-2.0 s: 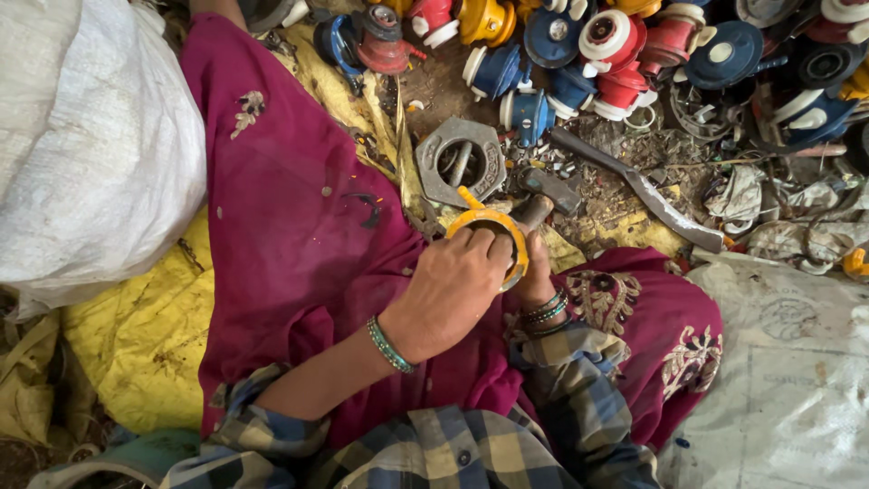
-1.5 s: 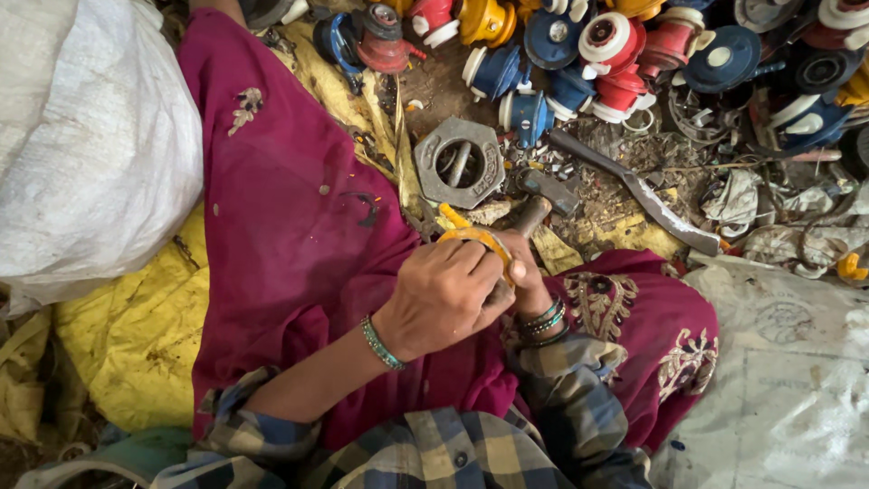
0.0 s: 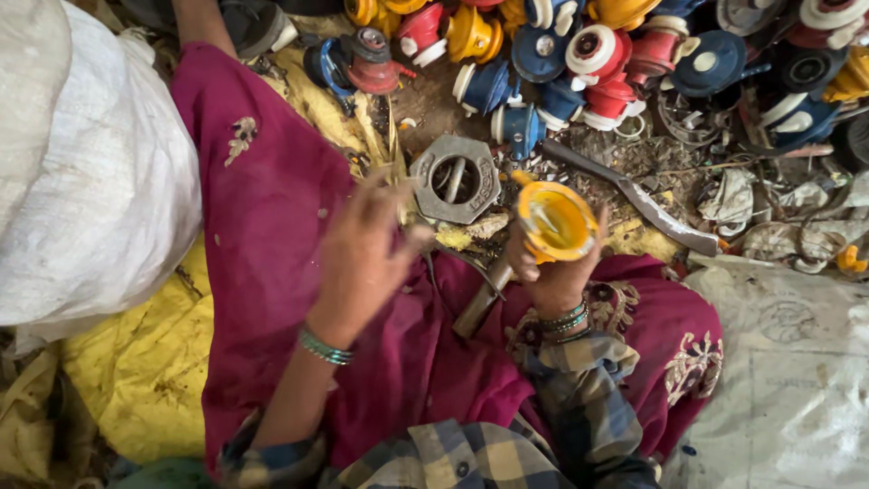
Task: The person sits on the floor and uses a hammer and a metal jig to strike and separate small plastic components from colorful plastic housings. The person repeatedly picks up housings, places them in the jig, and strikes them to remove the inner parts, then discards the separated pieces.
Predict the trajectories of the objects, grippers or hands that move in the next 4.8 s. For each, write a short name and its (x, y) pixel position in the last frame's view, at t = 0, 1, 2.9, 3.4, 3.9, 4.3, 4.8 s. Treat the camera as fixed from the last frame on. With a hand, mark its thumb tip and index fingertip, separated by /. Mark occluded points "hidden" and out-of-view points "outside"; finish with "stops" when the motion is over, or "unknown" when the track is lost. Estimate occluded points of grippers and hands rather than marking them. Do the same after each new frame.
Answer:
yellow regulator housing: (557, 221) (415, 208) hidden hidden hidden hidden hidden
left hand: (432, 226)/(412, 176) (377, 199)/(408, 203) unknown
right hand: (610, 203)/(523, 203) (573, 193)/(501, 215) (505, 181)/(498, 183) (496, 181)/(490, 181) (482, 194)/(481, 195) (490, 190)/(492, 183) (482, 193)/(485, 185)

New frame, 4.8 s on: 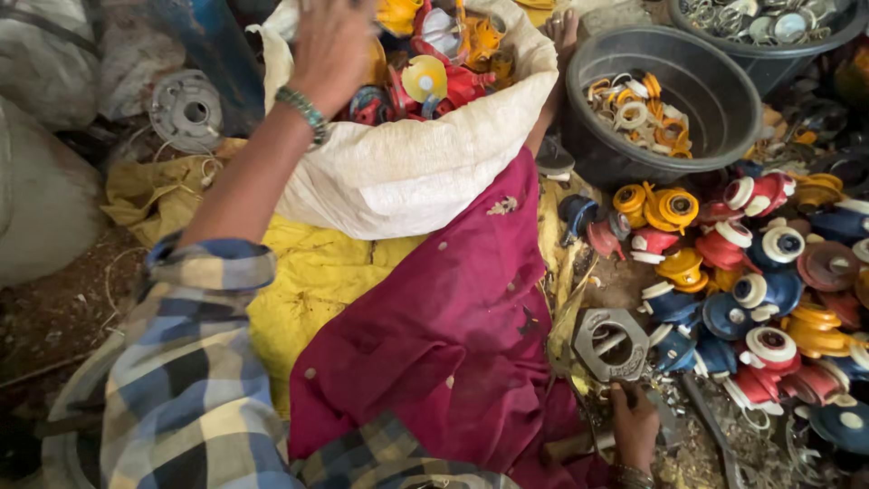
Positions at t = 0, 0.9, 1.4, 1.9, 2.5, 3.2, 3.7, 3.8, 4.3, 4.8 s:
white woven sack of housings: (407, 136) (407, 136) (395, 125) (381, 121) (424, 143) (433, 182) stops
left hand: (360, 25)/outside (423, 58)/(416, 45) (456, 167)/(458, 103) (448, 140)/(450, 139) (453, 142)/(457, 117) (566, 307)/(577, 280) (564, 310)/(564, 286) (564, 309)/(564, 286) (559, 308)/(558, 287) (554, 308)/(553, 288)
right hand: (616, 385)/(617, 381) (622, 382)/(622, 378) (619, 383)/(624, 381) (626, 381)/(633, 377) (626, 408)/(632, 409) (808, 442)/(810, 434) (757, 443)/(780, 447) (747, 438)/(778, 447) (766, 445)/(779, 446) (765, 441)/(777, 443)

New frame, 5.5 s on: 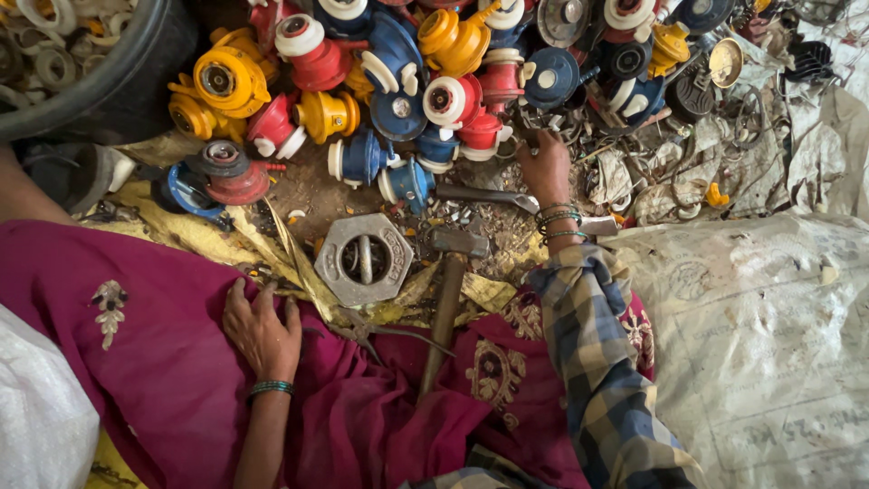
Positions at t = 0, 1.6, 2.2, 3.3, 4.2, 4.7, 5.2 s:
red regulator housing: hidden (460, 234) (329, 309) (303, 293) (331, 271) (342, 263) (341, 269)
hammer with wooden handle: (448, 296) (448, 296) (448, 296) (448, 296) (475, 283) (465, 284) (432, 275)
metal pliers: (363, 333) (363, 333) hidden (557, 217) stops
left hand: (291, 300)/(271, 285) (304, 306)/(282, 284) (282, 289)/(284, 270) (336, 286)/(276, 275) (365, 285)/(297, 246) (350, 277)/(306, 244) (339, 273)/(304, 246)
right hand: (523, 142)/(527, 131) (497, 248)/(485, 238) (447, 300)/(449, 279) (536, 237)/(567, 215) (476, 253)/(466, 260) (446, 319)/(461, 285) (416, 317)/(432, 286)

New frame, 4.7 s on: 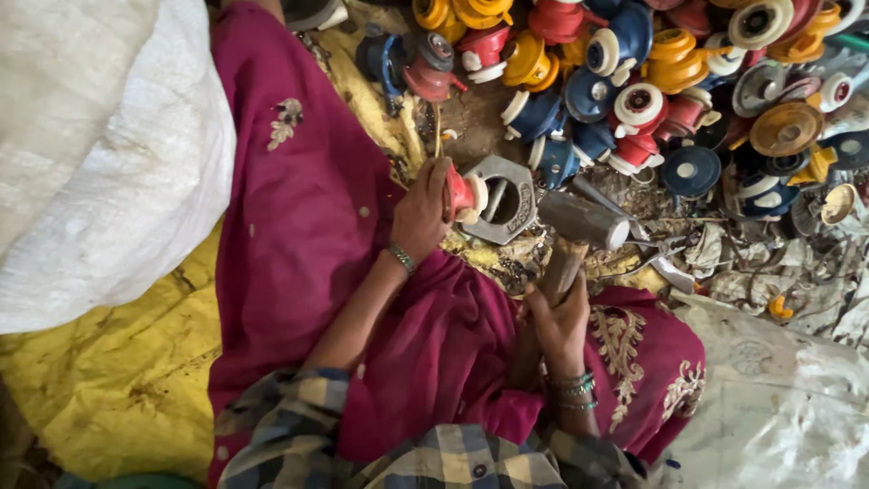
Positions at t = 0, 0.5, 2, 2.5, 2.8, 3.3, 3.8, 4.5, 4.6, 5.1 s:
hammer with wooden handle: (563, 268) (552, 244) (515, 257) (562, 268) (623, 268) (530, 255) (495, 257) (720, 397) (674, 339) (622, 303)
left hand: (451, 210)/(446, 160) (447, 201)/(444, 160) (452, 201)/(444, 161) (450, 201)/(440, 162) (454, 213)/(437, 163) (453, 208)/(447, 171) (451, 204)/(446, 164) (447, 215)/(433, 163) (441, 210)/(428, 159) (442, 205)/(427, 194)
right hand: (531, 289)/(555, 267) (516, 272)/(544, 253) (502, 264)/(526, 245) (523, 264)/(543, 246) (582, 267)/(622, 246) (514, 264)/(540, 241) (509, 253)/(533, 233) (695, 305)/(755, 297) (626, 283)/(667, 268) (608, 258)/(628, 252)

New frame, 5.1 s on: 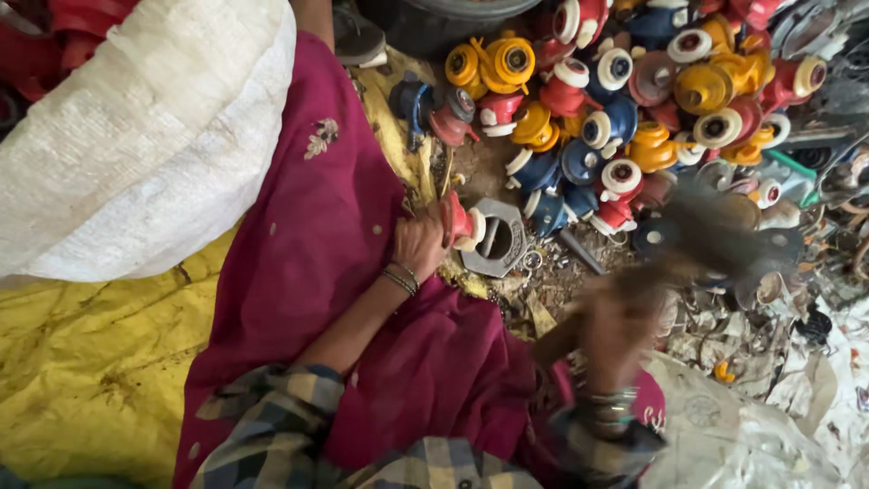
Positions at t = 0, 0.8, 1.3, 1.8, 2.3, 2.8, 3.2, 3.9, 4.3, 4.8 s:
red regulator housing: (456, 221) (451, 221) (447, 220) (432, 218) (427, 216) (402, 182) (394, 178) (422, 189) stops
hammer with wooden handle: (645, 278) (740, 321) (705, 311) (641, 276) (595, 306) (517, 322) (505, 338) stops
white plastic ring cap: (475, 227) (473, 225) (472, 224) (454, 181) (454, 181) (454, 181) (452, 178) hidden hidden hidden
left hand: (446, 230)/(435, 217) (438, 232)/(429, 220) (440, 232)/(427, 216) (430, 222)/(408, 208) (437, 242)/(423, 198) (430, 198)/(402, 163) (422, 191)/(399, 163) (437, 210)/(410, 171) (437, 195)/(416, 159) (452, 207)/(431, 160)
right hand: (599, 282)/(613, 280) (592, 291)/(621, 281) (673, 291)/(695, 282) (585, 279)/(636, 270) (568, 320)/(571, 311) (509, 282)/(522, 286) (442, 184)/(447, 148) (437, 193)/(439, 166) (459, 243)/(451, 230) (630, 40)/outside

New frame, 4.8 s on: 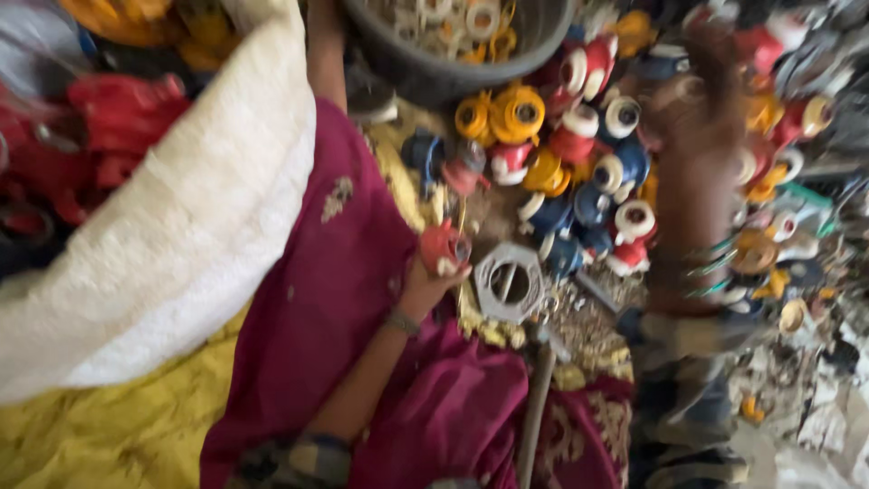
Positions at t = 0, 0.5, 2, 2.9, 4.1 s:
red regulator housing: (443, 250) (466, 298) (472, 283) (413, 276) (410, 265)
left hand: (471, 270)/(448, 225) (430, 294)/(479, 280) (474, 287)/(470, 261) (383, 265)/(412, 259) (382, 258)/(412, 254)
right hand: (645, 123)/(667, 77) (590, 325)/(588, 319) (570, 311)/(566, 302) (493, 330)/(491, 317) (647, 98)/(659, 74)

